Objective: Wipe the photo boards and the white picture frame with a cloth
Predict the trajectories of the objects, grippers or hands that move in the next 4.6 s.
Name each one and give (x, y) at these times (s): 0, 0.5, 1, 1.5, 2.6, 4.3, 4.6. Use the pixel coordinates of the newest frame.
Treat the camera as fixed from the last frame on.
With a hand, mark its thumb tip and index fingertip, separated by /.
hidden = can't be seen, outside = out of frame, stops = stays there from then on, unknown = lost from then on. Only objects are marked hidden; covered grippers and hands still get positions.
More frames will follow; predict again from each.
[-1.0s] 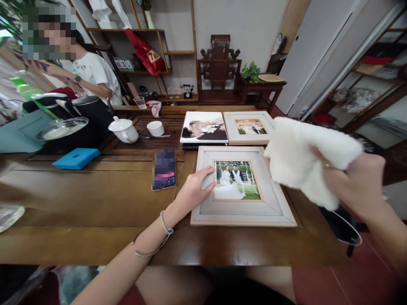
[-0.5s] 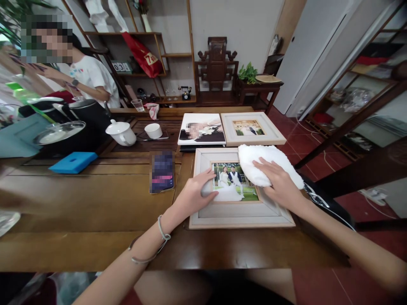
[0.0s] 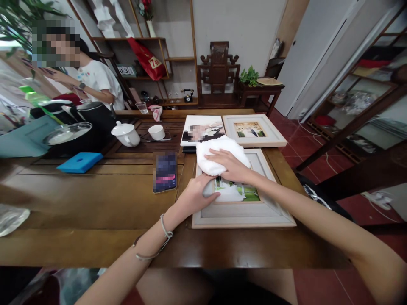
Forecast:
white cloth: (221, 157) (265, 167) (258, 163) (266, 154) (234, 156) (259, 224) (337, 208)
left hand: (219, 193)/(220, 177) (218, 193)/(218, 176) (219, 193)/(219, 176) (218, 192)/(219, 175) (217, 191)/(217, 174) (206, 170)/(205, 171) (204, 171)/(199, 168)
right hand: (225, 172)/(205, 160) (277, 174)/(250, 175) (260, 181)/(238, 169) (265, 167)/(250, 152) (241, 171)/(224, 166) (281, 240)/(248, 228) (354, 230)/(345, 207)

